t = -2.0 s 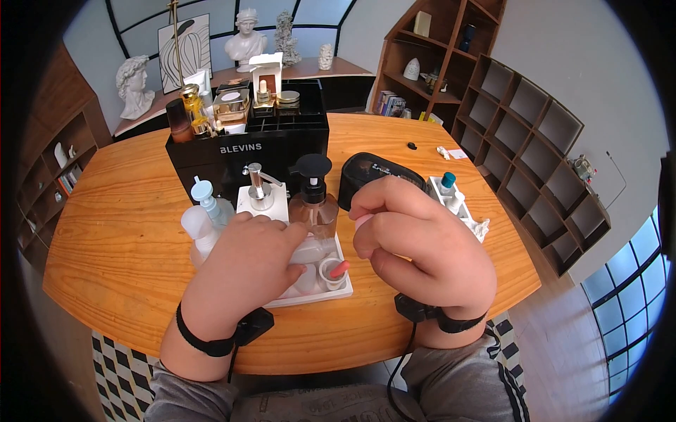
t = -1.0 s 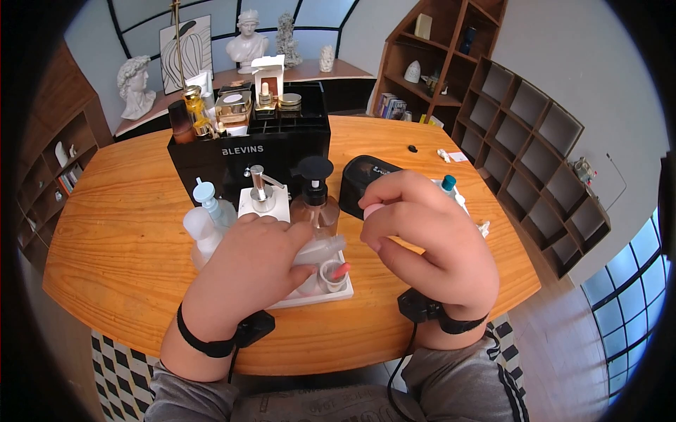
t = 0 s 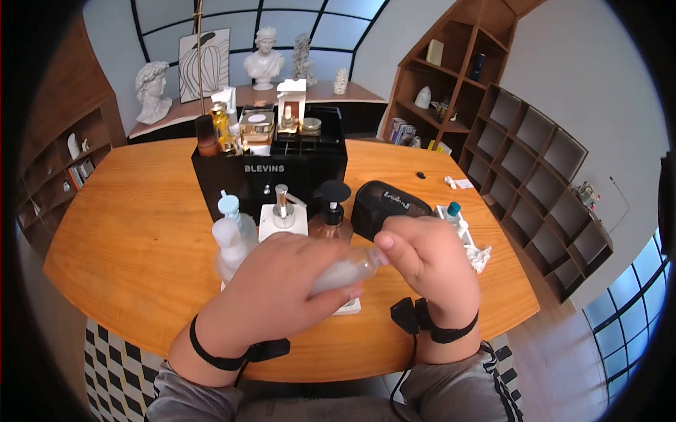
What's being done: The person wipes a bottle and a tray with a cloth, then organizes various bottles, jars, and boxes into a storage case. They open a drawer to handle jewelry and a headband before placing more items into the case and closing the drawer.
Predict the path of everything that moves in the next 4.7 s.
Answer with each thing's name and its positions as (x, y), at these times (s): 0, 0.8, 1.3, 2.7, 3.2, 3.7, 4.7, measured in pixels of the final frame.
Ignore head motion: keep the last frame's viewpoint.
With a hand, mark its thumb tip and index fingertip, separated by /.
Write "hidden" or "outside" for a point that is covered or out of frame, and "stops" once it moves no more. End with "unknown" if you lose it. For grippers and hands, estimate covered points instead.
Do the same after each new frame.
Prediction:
small frosted bottle: (343, 271) (334, 269) (332, 262) (335, 259) (332, 256) (330, 254) (302, 261)
round pink bottle cap: (384, 251) (384, 247) (377, 242) (375, 240) (371, 243) (368, 240) hidden
left hand: (355, 297)/(352, 256) (347, 293)/(344, 250) (347, 287)/(344, 245) (346, 283)/(340, 243) (340, 280)/(337, 238) (336, 280)/(329, 238) (157, 240)/(128, 183)
right hand: (365, 245)/(387, 247) (370, 260)/(367, 240) (364, 249)/(355, 224) (364, 245)/(360, 233) (356, 250)/(355, 229) (358, 255)/(360, 230) (321, 254)/(313, 238)

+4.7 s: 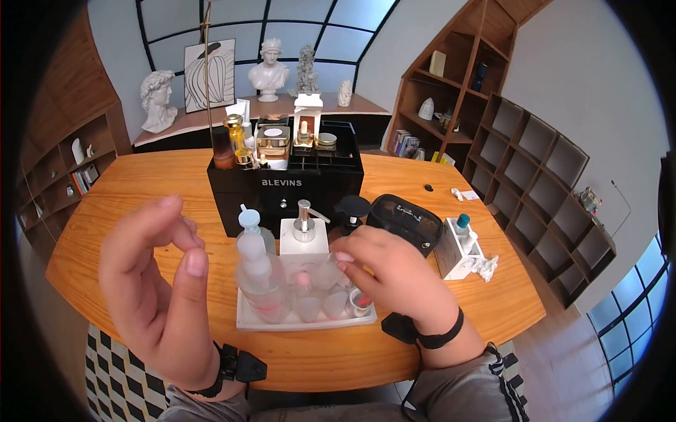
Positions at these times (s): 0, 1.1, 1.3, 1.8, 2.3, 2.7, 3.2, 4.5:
small frosted bottle: (303, 293) hidden hidden hidden (361, 251) (376, 277) (376, 284) (355, 285)
round pink bottle cap: (303, 279) hidden hidden hidden (390, 231) (410, 251) (414, 263) (429, 256)
left hand: (199, 258)/(170, 200) (172, 240)/(155, 187) (184, 244)/(169, 195) (222, 251)/(214, 208) (362, 275)/(357, 226) (385, 300)/(375, 255) (383, 309)/(377, 268) (345, 308)/(347, 278)
right hand: (347, 267)/(340, 252) (316, 293)/(295, 280) (318, 296)/(296, 283) (319, 281)/(301, 270) (387, 246)/(390, 223) (395, 263)/(398, 248) (408, 274)/(404, 255) (419, 273)/(414, 256)

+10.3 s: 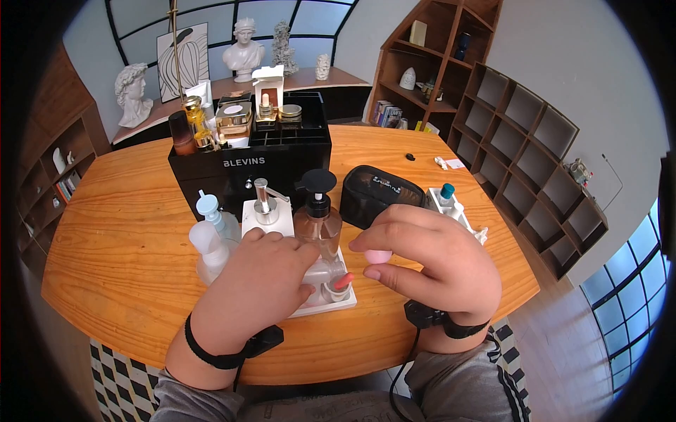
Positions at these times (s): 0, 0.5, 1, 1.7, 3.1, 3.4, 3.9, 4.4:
small frosted bottle: (320, 271) (325, 252) (316, 263) (314, 262) (323, 265) (322, 264) (342, 243) (313, 253)
round pink bottle cap: (378, 254) (388, 222) (367, 236) (368, 240) (366, 244) (366, 243) (386, 218) (353, 230)
left hand: (307, 290)/(310, 261) (329, 278)/(323, 238) (330, 285)/(329, 237) (329, 292)/(326, 242) (333, 292)/(327, 245) (331, 291)/(326, 245) (327, 284)/(330, 218) (124, 243)/(112, 177)
right hand: (374, 270)/(363, 248) (381, 242)/(382, 206) (353, 250)/(361, 237) (358, 261)/(348, 206) (365, 262)/(352, 219) (365, 263)/(354, 221) (371, 226)/(379, 207) (338, 242)/(347, 222)

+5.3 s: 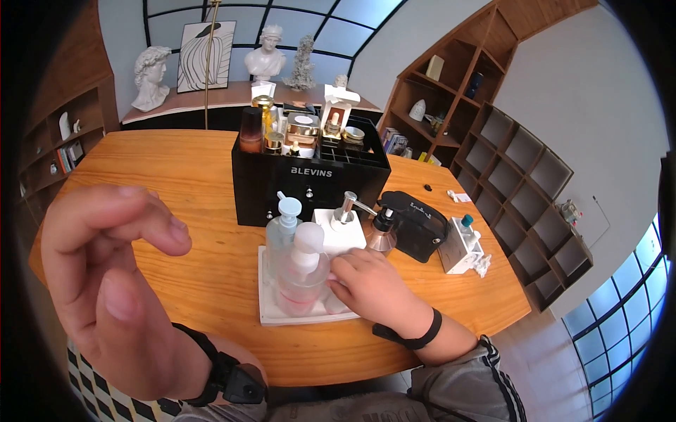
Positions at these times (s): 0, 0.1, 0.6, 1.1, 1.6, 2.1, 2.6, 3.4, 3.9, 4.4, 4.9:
small frosted bottle: (361, 276) (357, 278) (335, 285) stops
round pink bottle cap: (371, 262) (364, 264) (335, 272) stops
metal cup with red-tipped dropper: (395, 290) (394, 290) (389, 290) (409, 269) (448, 268) (454, 253) (452, 256) (455, 252) (395, 200) (326, 193) (348, 198)
crumpled white cloth: (483, 265) (483, 265) (483, 265) (483, 265) (483, 265) (478, 263) (521, 221) (472, 208) (401, 282) (383, 302) (385, 285)
left hand: (110, 295)/(136, 184) (133, 292)/(158, 185) (285, 276)/(256, 198) (418, 287)/(423, 250) (435, 290)/(439, 256) (456, 273)/(436, 220) (449, 287)/(424, 206) (450, 278)/(433, 197) (393, 230)/(346, 138) (259, 249)/(268, 91) unknown
right hand: (333, 282)/(335, 271) (335, 283)/(336, 273) (390, 294)/(391, 271) (406, 278)/(411, 258) (434, 279)/(448, 248) (480, 260)/(480, 255) (516, 235)/(516, 229) (442, 237)/(414, 218) (411, 275)/(403, 271) (393, 303)/(383, 305) (390, 292)/(391, 293)

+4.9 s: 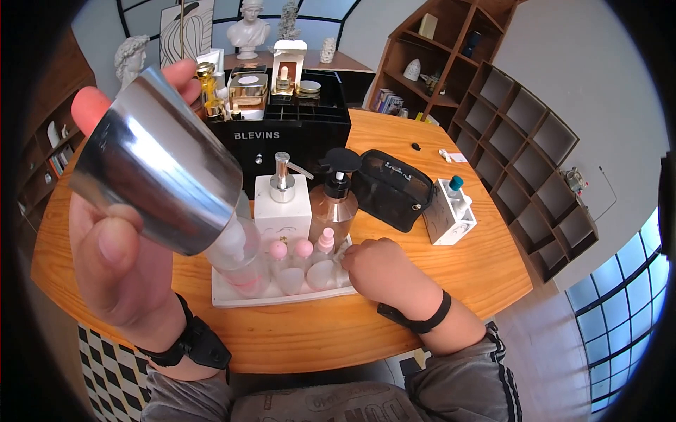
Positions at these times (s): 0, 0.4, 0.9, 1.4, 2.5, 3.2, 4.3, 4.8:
metal cup with red-tipped dropper: (153, 165) (160, 167) (140, 167) (147, 172) (286, 234) (365, 239) (344, 266) (344, 265)
crumpled white cloth: (343, 264) (344, 285) (374, 255) (423, 205) (507, 232) stops
right hand: (355, 270)/(357, 271) (352, 281)/(355, 283) (374, 240)/(365, 248) (435, 194)/(427, 193) (372, 250)/(368, 173) (364, 266)/(373, 221) (352, 282)/(341, 252) (358, 243)/(373, 250)

